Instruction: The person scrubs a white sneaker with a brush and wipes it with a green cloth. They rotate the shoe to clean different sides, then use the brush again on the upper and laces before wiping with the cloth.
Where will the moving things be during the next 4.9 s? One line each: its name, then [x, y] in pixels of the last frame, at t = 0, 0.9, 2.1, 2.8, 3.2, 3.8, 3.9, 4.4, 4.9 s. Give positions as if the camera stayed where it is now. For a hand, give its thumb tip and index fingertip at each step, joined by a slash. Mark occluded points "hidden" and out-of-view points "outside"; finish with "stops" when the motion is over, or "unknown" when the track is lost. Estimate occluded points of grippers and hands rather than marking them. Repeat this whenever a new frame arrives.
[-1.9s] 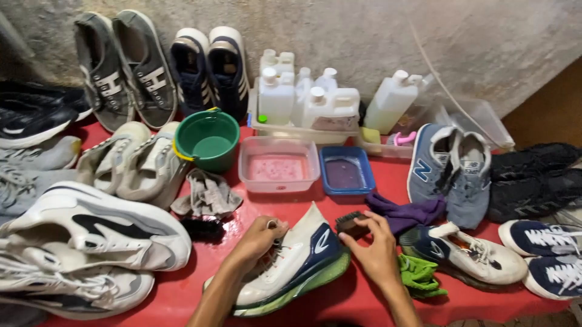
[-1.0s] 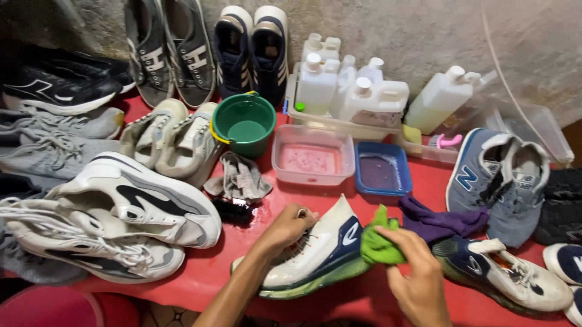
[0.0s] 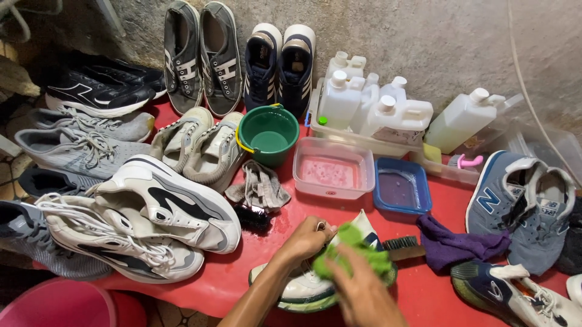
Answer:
white sneaker with navy heel and green sole: [322, 272] [322, 276] [330, 272] [333, 268] [330, 270] [334, 266] [329, 266] [328, 271] [321, 271]
green cloth: [351, 255] [345, 237] [372, 250] [333, 277] [332, 270] [303, 295] [333, 286] [364, 248] [338, 267]
right hand: [340, 295]/[325, 258] [344, 244]/[343, 237] [377, 267]/[369, 257] [330, 294]/[312, 282] [347, 286]/[325, 269] [323, 317]/[301, 306] [359, 315]/[334, 295] [385, 270]/[363, 253] [359, 284]/[332, 273]

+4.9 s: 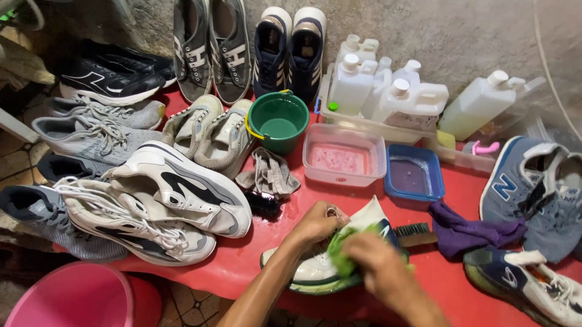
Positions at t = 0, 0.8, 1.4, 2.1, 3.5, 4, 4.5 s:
white sneaker with navy heel and green sole: [331, 254] [339, 256] [343, 267] [351, 262] [346, 261] [354, 265] [352, 259]
green cloth: [348, 249] [345, 254] [437, 285] [463, 277] stops
left hand: [349, 218]/[345, 225] [347, 220]/[349, 225] [350, 231]/[353, 235] [310, 247]/[311, 244] outside/[331, 298] outside/[347, 302] outside/[333, 286]
right hand: [370, 268]/[342, 256] [355, 277]/[329, 267] [442, 280]/[434, 271] [442, 267]/[449, 257] [339, 246]/[348, 235] [360, 233]/[361, 233] [374, 231]/[368, 216]

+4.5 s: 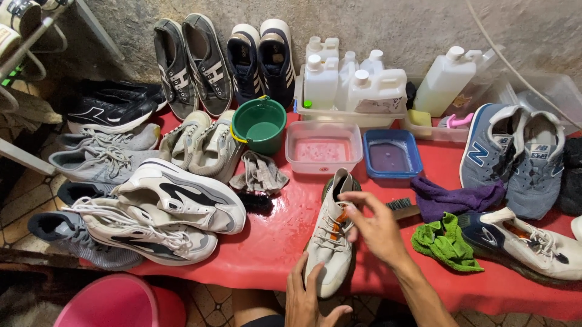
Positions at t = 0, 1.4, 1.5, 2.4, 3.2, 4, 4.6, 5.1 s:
white sneaker with navy heel and green sole: [333, 236] [308, 227] [310, 229] [293, 225] [315, 225] [334, 228] stops
wooden scrub brush with dark bristles: [400, 210] [404, 163] [398, 157] [409, 153] [407, 180] [361, 274] [355, 283] [356, 283]
left hand: [354, 306]/[322, 263] [314, 288]/[281, 260] [313, 290]/[283, 262] [292, 278]/[276, 260] [294, 281]/[296, 261] [324, 283]/[319, 265] [326, 285]/[318, 267] [331, 300]/[323, 269]
right hand: [347, 208]/[343, 196] [387, 177]/[405, 158] [385, 167]/[398, 146] [394, 160]/[413, 140] [395, 194]/[409, 175] [350, 293]/[347, 273] [343, 308]/[341, 285] [343, 306]/[340, 283]

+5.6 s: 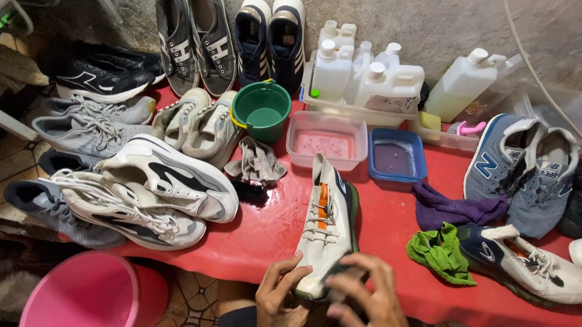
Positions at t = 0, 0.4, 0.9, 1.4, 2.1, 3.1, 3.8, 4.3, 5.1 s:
white sneaker with navy heel and green sole: [327, 229] [324, 228] [328, 232] [331, 234] [331, 236] [327, 234] [322, 233] [327, 237] [333, 240]
wooden scrub brush with dark bristles: [344, 280] [352, 272] [355, 269] [353, 275] [351, 279] [346, 282] [337, 292] [346, 284] [343, 304]
left hand: [313, 288]/[309, 270] [309, 288]/[304, 270] [309, 298]/[312, 277] [314, 285]/[316, 277] [316, 296]/[313, 276] [304, 306]/[305, 276] [311, 293]/[297, 274] [306, 299]/[305, 281] [315, 310]/[313, 284]
right hand: [329, 309]/[329, 283] [335, 292]/[335, 271] [336, 284]/[337, 265] [333, 290]/[337, 270] [334, 290]/[336, 272] [329, 307]/[330, 283] [325, 326]/[322, 295] [331, 304]/[329, 284] outside/[328, 304]

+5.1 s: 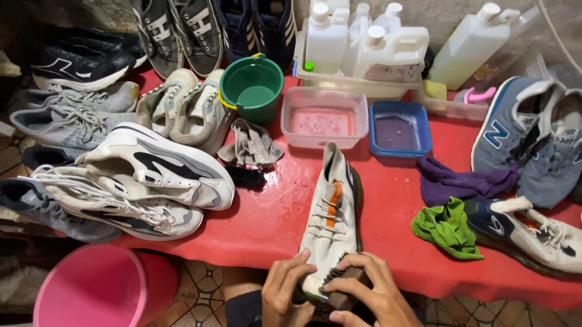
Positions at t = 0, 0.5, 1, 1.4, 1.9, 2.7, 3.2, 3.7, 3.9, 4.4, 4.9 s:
white sneaker with navy heel and green sole: [332, 222] [329, 220] [327, 221] [325, 219] [320, 217] [327, 214] [332, 195] [333, 191] [334, 192] [338, 196] [340, 195]
wooden scrub brush with dark bristles: [346, 285] [341, 283] [340, 286] [362, 254] [360, 241] [362, 253] [356, 250] [348, 244] [348, 247] [363, 239] [367, 232]
left hand: [316, 294]/[313, 268] [316, 293]/[309, 268] [315, 291]/[306, 267] [312, 288]/[304, 266] [305, 280]/[298, 262] [314, 281]/[309, 258] [314, 262]/[319, 232] [314, 260]/[316, 230] [316, 258]/[317, 231] [319, 258]/[320, 234] [324, 255]/[322, 232]
right hand: [332, 313]/[329, 286] [331, 317]/[326, 290] [326, 313]/[326, 289] [342, 268]/[344, 249] [362, 253]/[355, 233] [343, 266]/[343, 247] [351, 269]/[344, 244] [346, 263]/[336, 243] [343, 269]/[334, 247] [344, 253]/[342, 239] [350, 238]/[347, 228]

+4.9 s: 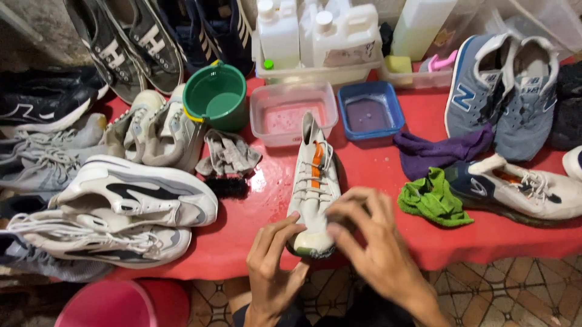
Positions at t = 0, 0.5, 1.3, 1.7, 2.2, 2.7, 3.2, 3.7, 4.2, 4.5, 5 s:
white sneaker with navy heel and green sole: [315, 187] [311, 184] [316, 182] [317, 182] [313, 184] [306, 189] [302, 191] [298, 196] [295, 191] [308, 183] [306, 191]
wooden scrub brush with dark bristles: [346, 220] [349, 211] [350, 215] [331, 238] [338, 235] [373, 201] [375, 206] stops
green cloth: [434, 198] [434, 198] [434, 198] [434, 198] [434, 198] [434, 198] [429, 192] [423, 195] [334, 216] [294, 239] [326, 210]
left hand: [308, 249]/[302, 227] [296, 251]/[295, 221] [307, 245]/[303, 219] [310, 248]/[304, 221] [308, 240]/[295, 219] [292, 250]/[282, 224] [289, 245]/[274, 221] [287, 247]/[273, 224] [286, 244]/[266, 217] [288, 247]/[285, 223] [287, 256]/[286, 222]
right hand: [328, 229]/[327, 219] [333, 218]/[333, 199] [335, 216]/[334, 204] [324, 254]/[315, 240] [331, 254]/[322, 239] [357, 205]/[363, 189] [398, 202]/[422, 176] [425, 205]/[421, 188] [351, 238]/[328, 219] [300, 264]/[278, 254] [343, 224]/[328, 220]

